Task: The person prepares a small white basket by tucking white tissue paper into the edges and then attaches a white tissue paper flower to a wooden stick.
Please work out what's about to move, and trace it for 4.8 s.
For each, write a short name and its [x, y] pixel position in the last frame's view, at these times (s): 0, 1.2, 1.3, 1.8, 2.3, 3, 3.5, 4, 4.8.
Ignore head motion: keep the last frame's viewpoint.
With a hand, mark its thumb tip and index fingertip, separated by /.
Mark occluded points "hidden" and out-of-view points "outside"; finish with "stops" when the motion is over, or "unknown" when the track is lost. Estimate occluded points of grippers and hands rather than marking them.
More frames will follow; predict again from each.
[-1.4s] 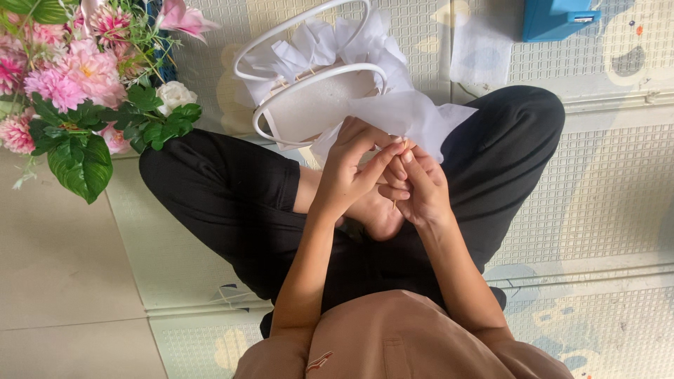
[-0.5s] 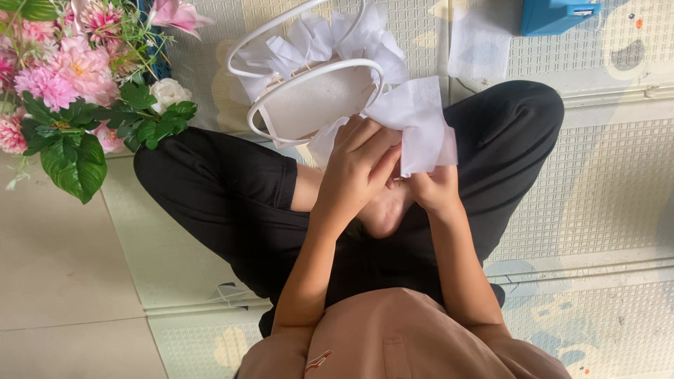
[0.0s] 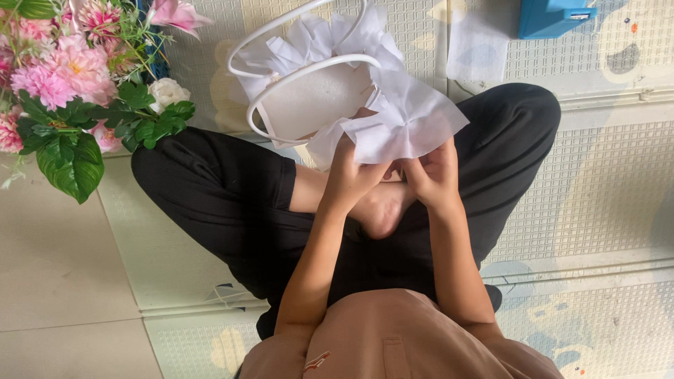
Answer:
white tissue paper flower on a wooden stick: [404, 123] [389, 105] [385, 103] [405, 106] [413, 98] [400, 100] [395, 110] [402, 101] [386, 100]
left hand: [399, 137]/[396, 140] [380, 137]/[382, 133] [377, 137]/[379, 134] [385, 139]/[390, 134] [381, 139]/[397, 123] [382, 141]/[394, 136] [385, 144]/[388, 139] [384, 133]/[389, 140] [377, 133]/[377, 155]
right hand: [401, 148]/[414, 130] [393, 137]/[401, 131] [392, 133]/[402, 131] [401, 137]/[395, 131] [403, 145]/[394, 147] [395, 143]/[391, 139] [387, 147]/[392, 136] [402, 134]/[397, 158] [404, 131]/[395, 129]

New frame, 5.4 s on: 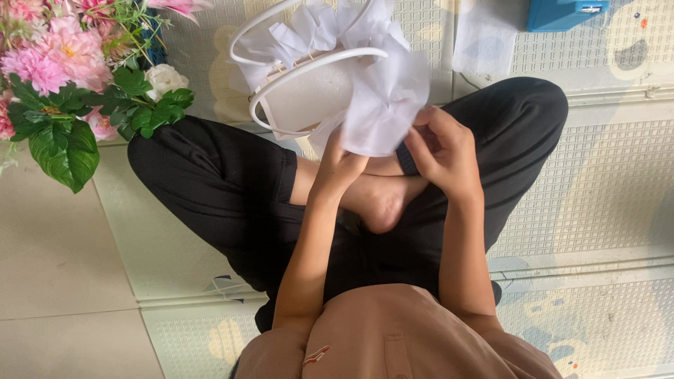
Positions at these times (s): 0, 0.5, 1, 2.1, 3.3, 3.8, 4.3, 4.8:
white tissue paper flower on a wooden stick: [386, 105] [381, 104] [378, 105] [396, 118] [357, 128] [335, 177] [332, 185] [381, 159]
left hand: [379, 128]/[390, 123] [379, 129]/[381, 143] [386, 118]/[383, 146] [383, 138]/[394, 141] [372, 118]/[384, 108] [250, 138]/[276, 131] [332, 187]/[347, 183] [323, 187]/[303, 149]
right hand: [405, 129]/[408, 129] [405, 123]/[404, 129] [398, 123]/[400, 121] [405, 136]/[410, 132] [372, 156]/[379, 158] [353, 202]/[358, 195] [340, 201]/[348, 195] [360, 183]/[369, 179]

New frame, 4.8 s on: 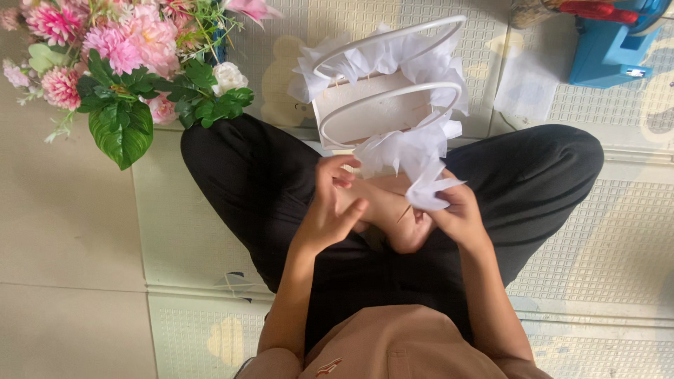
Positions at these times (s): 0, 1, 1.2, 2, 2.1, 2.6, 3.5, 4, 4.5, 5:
white tissue paper flower on a wooden stick: [428, 184] [436, 166] [435, 157] [512, 109] [525, 103] [563, 95] [573, 98] [564, 92] [557, 88] [565, 95]
black cutting pliers: hidden hidden hidden [509, 208] [490, 222] [488, 259] [485, 256] [487, 257] [483, 252] [482, 246]
left hand: [375, 203]/[361, 164] [409, 226]/[414, 222] [412, 222]/[416, 217] [451, 228]/[471, 189] [458, 234]/[487, 184] [478, 259]/[520, 195] [479, 265]/[521, 208] [476, 262]/[517, 200] [474, 259]/[512, 199] [482, 262]/[519, 204]
right hand: [404, 204]/[413, 201] [588, 25]/[593, 14] [617, 13]/[620, 17] [545, 228]/[511, 209] [526, 245]/[488, 222] [473, 297]/[456, 231] [475, 283]/[457, 211] [474, 285]/[452, 245] [474, 273]/[450, 222] [460, 256]/[446, 229]

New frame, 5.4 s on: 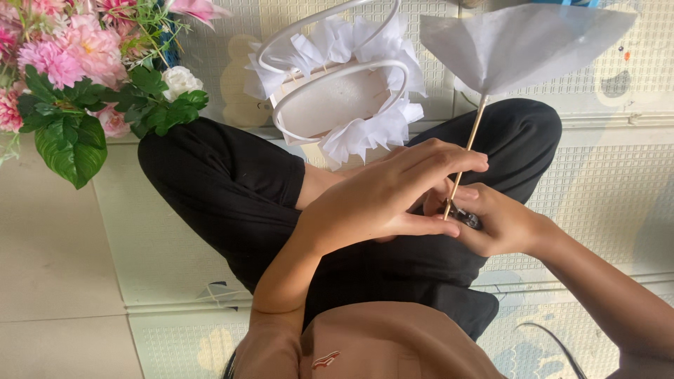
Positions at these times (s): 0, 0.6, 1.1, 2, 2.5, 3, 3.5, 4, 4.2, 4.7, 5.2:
white tissue paper flower on a wooden stick: [508, 53] [482, 52] [452, 79] [405, 139] [394, 140] [395, 133] [462, 159] [479, 147] [423, 156] [346, 166] [340, 158]
black cutting pliers: [463, 217] [455, 215] [460, 226] outside outside outside stops
left hand: [459, 231]/[482, 164] [442, 211]/[466, 165] [434, 205]/[452, 172] [384, 218]/[390, 202] [370, 215]/[378, 210] [379, 213]/[383, 199] [416, 218]/[432, 211] [357, 154]/[359, 124] [359, 174]/[360, 145] [356, 168]/[351, 142] [354, 161]/[350, 149]
right hand: [441, 224]/[430, 218] [430, 223]/[424, 223] [436, 229]/[435, 225] outside outside outside [434, 190]/[438, 184] [462, 172]/[435, 145] [416, 162]/[408, 147] [353, 168]/[342, 155] [347, 159]/[332, 145]

